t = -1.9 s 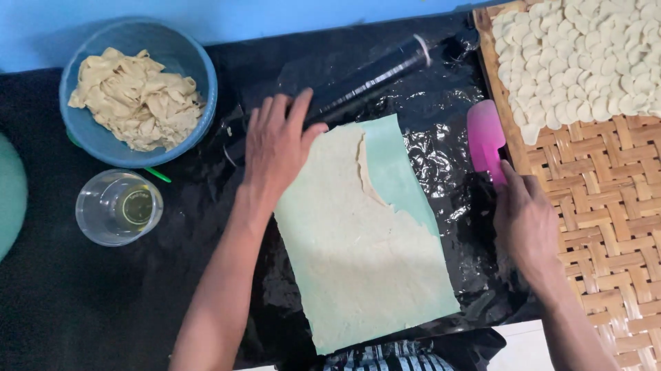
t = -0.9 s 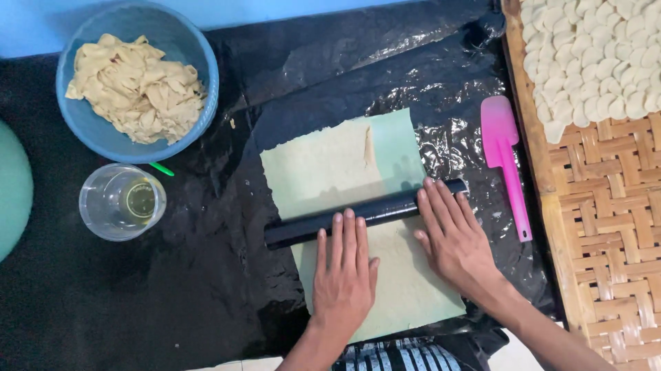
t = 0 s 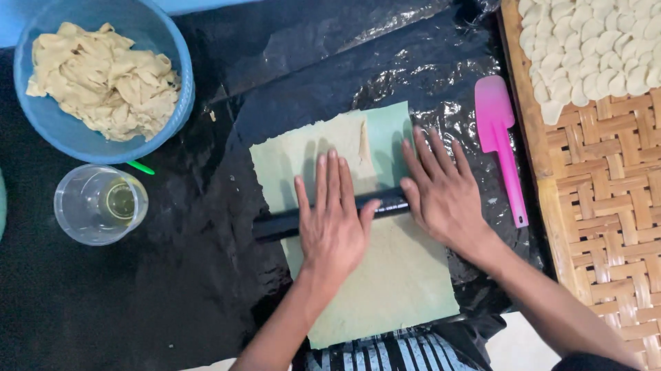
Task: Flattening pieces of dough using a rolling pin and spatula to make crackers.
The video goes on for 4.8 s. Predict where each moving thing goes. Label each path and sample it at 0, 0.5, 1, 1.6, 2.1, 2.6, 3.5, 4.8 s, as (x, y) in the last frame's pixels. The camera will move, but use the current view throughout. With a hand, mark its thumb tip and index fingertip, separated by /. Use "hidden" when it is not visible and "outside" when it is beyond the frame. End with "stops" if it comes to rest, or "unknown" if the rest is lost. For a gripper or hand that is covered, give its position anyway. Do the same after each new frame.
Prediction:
black rolling pin: (353, 211) (368, 240) (357, 224) (358, 200) (364, 183) (362, 124) (348, 64) (288, 78)
pink spatula: (501, 142) (501, 142) (501, 142) (501, 142) (501, 142) (501, 142) (501, 142) (367, 89)
left hand: (377, 201)/(340, 159) (379, 276)/(364, 237) (382, 231)/(356, 191) (383, 196)/(348, 147) (367, 192)/(344, 148) (361, 73)/(320, 25) (310, 57)/(302, 35) (186, 126)/(193, 127)
right hand: (404, 180)/(407, 139) (426, 264)/(430, 224) (407, 222)/(423, 177) (399, 188)/(416, 140) (390, 197)/(393, 159) (375, 83)/(387, 38) (413, 103)/(419, 98) (357, 101)/(363, 81)

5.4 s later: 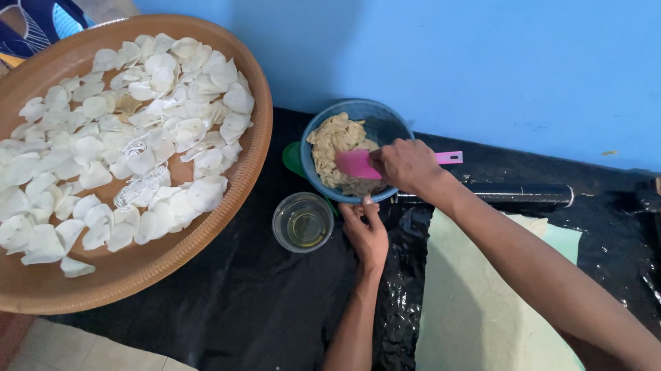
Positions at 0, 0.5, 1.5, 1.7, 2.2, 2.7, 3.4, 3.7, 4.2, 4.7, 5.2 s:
black rolling pin: (483, 195) (483, 195) (483, 195) (483, 195) (483, 195) (483, 195) (483, 195) (483, 195) (521, 196) (512, 184) (522, 239)
pink spatula: (387, 162) (384, 176) (383, 171) (380, 174) (381, 175) (372, 173) (419, 180) (573, 248) (633, 353) (644, 325) (626, 289)
small lump of dough: hidden hidden hidden hidden (329, 170) (326, 158) (377, 161) (557, 209) (655, 317) (586, 309) (586, 309)
left hand: (368, 198)/(362, 198) (370, 199)/(369, 201) (359, 197)/(363, 192) (359, 196)/(365, 197) (358, 195)/(363, 192) (359, 193)/(363, 193) (358, 194)/(364, 197) (392, 200)/(388, 213) (461, 188)/(456, 168) (460, 199)/(464, 168) (470, 264)/(461, 223)
right hand: (379, 162)/(383, 166) (364, 177)/(366, 175) (368, 168)/(375, 171) (363, 169)/(369, 171) (365, 169)/(368, 171) (357, 163)/(360, 165) (414, 173)/(409, 174) (577, 245)/(567, 234) (633, 363)/(632, 335) (641, 341)/(659, 317) (589, 303)/(595, 294)

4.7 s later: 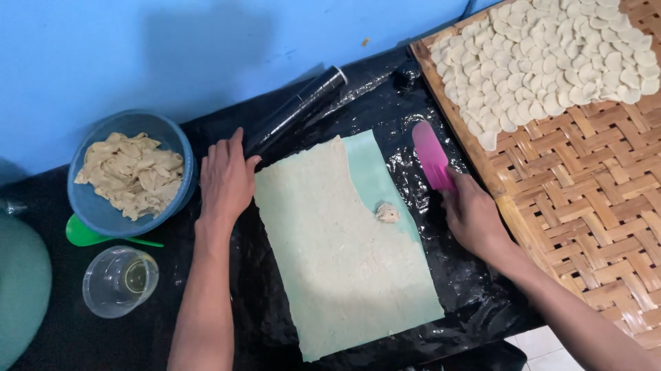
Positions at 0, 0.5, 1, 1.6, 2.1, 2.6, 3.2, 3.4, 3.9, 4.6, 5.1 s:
black rolling pin: (281, 124) (293, 177) (307, 213) (317, 236) (325, 246) (333, 265) (319, 240) (318, 227) (317, 207) (315, 232) (320, 239)
pink spatula: (446, 178) (423, 158) stops
green sheet with flattened dough: (346, 245) (346, 245) (344, 252) (297, 237) stops
left hand: (257, 161)/(241, 131) (274, 224)/(248, 191) (275, 254)/(259, 223) (297, 263)/(309, 225) (331, 285)/(315, 248) (348, 279)/(336, 248) (346, 240)/(319, 207) (336, 205)/(312, 179) (337, 184)/(320, 171) (344, 230)/(312, 196) (347, 231)/(317, 200)
right hand: (445, 193)/(448, 167) (402, 186)/(408, 174) (367, 143)/(361, 143) (360, 187)/(359, 157) (373, 221)/(376, 177) (398, 261)/(388, 229) (358, 198)/(356, 161) (352, 168)/(356, 130) (354, 102)/(358, 86) (349, 185)/(358, 143) (358, 191)/(362, 153)

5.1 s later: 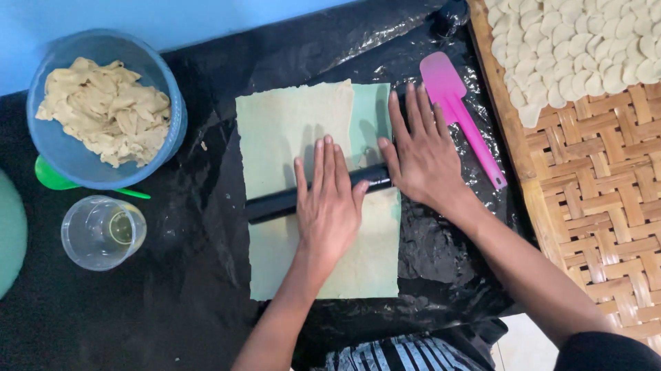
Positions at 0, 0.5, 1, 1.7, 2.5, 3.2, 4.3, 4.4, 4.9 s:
black rolling pin: (336, 189) (349, 216) (359, 242) (347, 222) (352, 250) (353, 247) (348, 238) (352, 251) (351, 232)
left hand: (364, 182)/(335, 144) (375, 242)/(355, 203) (382, 278)/(366, 245) (367, 234)/(354, 196) (378, 277)/(359, 237) (358, 266)/(367, 234) (380, 221)/(348, 177) (383, 255)/(353, 210) (382, 244)/(357, 202)
right hand: (384, 139)/(396, 94) (404, 203)/(420, 158) (429, 272)/(428, 239) (407, 200)/(412, 162) (414, 252)/(430, 210) (421, 260)/(427, 222) (401, 222)/(417, 176) (403, 253)/(423, 206) (406, 237)/(417, 197)

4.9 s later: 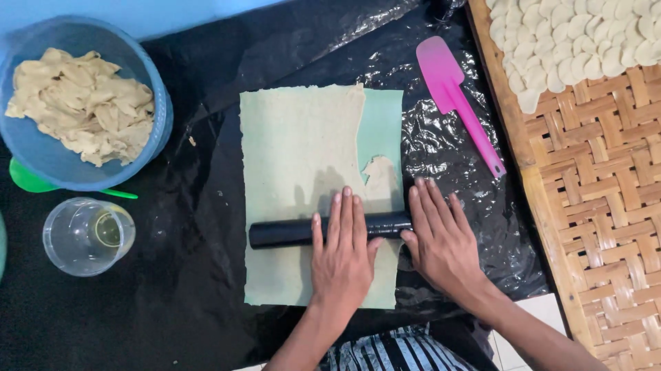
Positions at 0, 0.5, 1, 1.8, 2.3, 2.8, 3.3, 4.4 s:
black rolling pin: (349, 228) (345, 216) (344, 202) (344, 208) (346, 148) (360, 148) (354, 209) (340, 155)
green sheet with flattened dough: (321, 196) (321, 196) (321, 196) (321, 196) (321, 196) (336, 204) (333, 196) (333, 196)
left hand: (381, 239)/(354, 197) (383, 211)/(349, 167) (378, 182)/(351, 137) (372, 228)/(351, 188) (379, 109)/(343, 65) (372, 166)/(358, 131) (365, 221)/(360, 189) (360, 119)/(326, 69)
right hand: (405, 231)/(415, 189) (396, 204)/(411, 156) (402, 197)/(416, 152) (398, 200)/(422, 153) (402, 85)/(422, 42) (389, 89)/(385, 76) (417, 187)/(419, 152) (401, 111)/(417, 66)

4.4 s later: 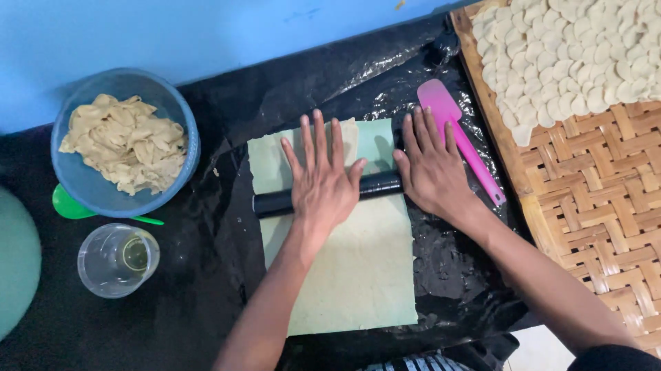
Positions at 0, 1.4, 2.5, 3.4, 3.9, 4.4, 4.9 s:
black rolling pin: (345, 192) (344, 180) (344, 200) (376, 189) (372, 193) (308, 211) (271, 233)
green sheet with flattened dough: (333, 227) (333, 227) (365, 238) (405, 264) (397, 251) stops
left hand: (363, 159)/(332, 118) (361, 162)/(331, 127) (346, 220)/(327, 186) (390, 196)/(370, 182) (387, 195)/(368, 181) (319, 212)/(303, 203) (286, 237)/(257, 226)
right hand: (400, 152)/(412, 114) (391, 142)/(394, 102) (433, 152)/(434, 154) (495, 267)/(501, 252) (489, 276)/(487, 261) (493, 221)/(499, 219) (502, 188)/(509, 172)

